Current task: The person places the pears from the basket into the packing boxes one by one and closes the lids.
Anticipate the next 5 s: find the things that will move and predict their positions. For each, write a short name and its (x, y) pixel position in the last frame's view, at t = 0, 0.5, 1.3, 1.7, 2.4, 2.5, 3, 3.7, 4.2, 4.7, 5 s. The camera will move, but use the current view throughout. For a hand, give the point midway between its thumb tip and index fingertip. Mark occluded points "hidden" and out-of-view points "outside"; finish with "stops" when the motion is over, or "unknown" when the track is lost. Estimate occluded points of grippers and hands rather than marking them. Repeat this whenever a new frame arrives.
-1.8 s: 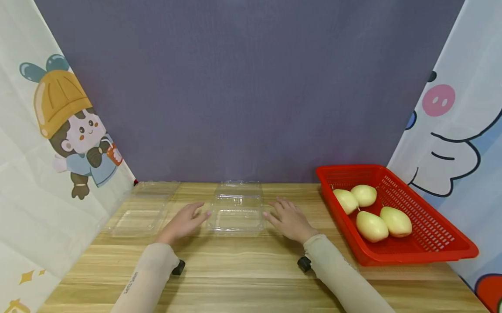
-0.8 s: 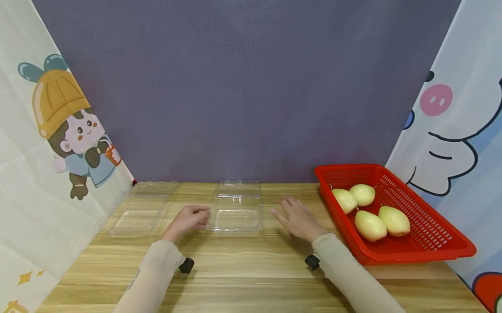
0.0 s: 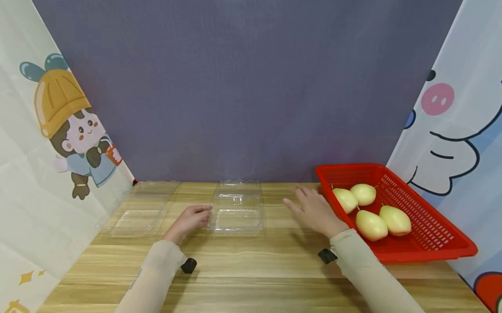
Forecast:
right hand: (289, 197) (305, 182) (335, 187) (350, 203) (363, 219) (364, 220) (371, 227) stops

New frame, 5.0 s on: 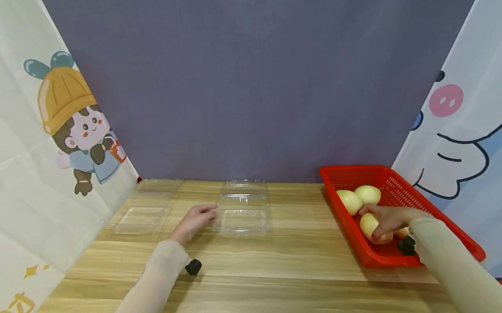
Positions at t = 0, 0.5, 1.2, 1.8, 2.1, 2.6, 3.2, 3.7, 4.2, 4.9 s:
pale yellow pear: (375, 228) (370, 221) (364, 210) (352, 201) (345, 199) (329, 196) (310, 196) (292, 197) (276, 201) (257, 208)
right hand: (372, 230) (370, 222) (364, 212) (351, 201) (344, 200) (328, 197) (309, 196) (291, 196) (275, 201) (254, 209)

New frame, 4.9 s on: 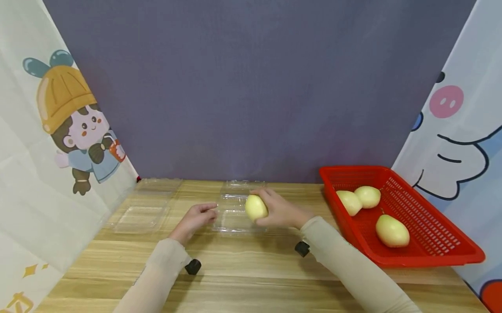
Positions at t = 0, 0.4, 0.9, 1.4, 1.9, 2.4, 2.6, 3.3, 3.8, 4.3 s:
pale yellow pear: (256, 208) (246, 212) (236, 213) (233, 214) stops
right hand: (254, 209) (243, 212) (234, 213) (230, 213) (228, 214) (227, 211) (228, 211) (229, 210) (231, 211) (234, 211)

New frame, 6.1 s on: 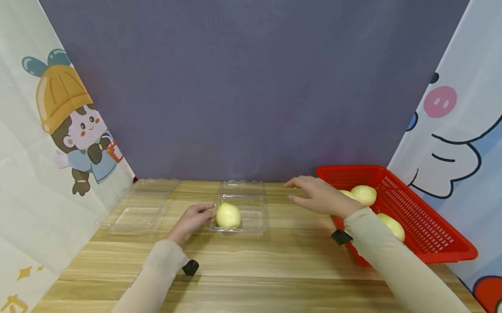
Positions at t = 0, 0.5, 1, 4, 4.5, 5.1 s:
right hand: (288, 194) (317, 192) (344, 195) unknown

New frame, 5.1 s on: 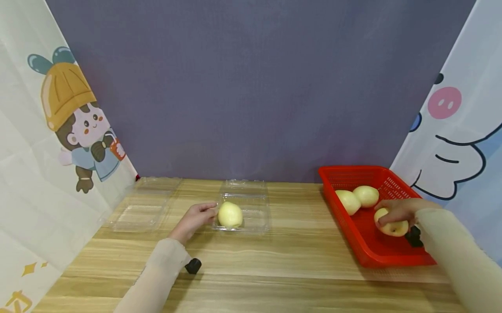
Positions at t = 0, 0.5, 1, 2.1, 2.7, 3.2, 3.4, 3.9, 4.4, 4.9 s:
pale yellow pear: hidden (388, 214) (382, 208) (356, 198) (339, 197) (324, 196) (317, 196) (299, 196) (281, 199) (266, 203)

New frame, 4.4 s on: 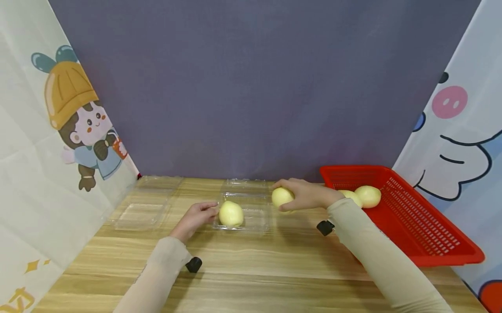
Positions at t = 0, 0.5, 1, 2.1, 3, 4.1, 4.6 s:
pale yellow pear: (283, 199) (269, 202) (261, 205) (253, 210) (251, 213) stops
right hand: (277, 201) (262, 204) (254, 206) (247, 211) (246, 216) (244, 211) (251, 202)

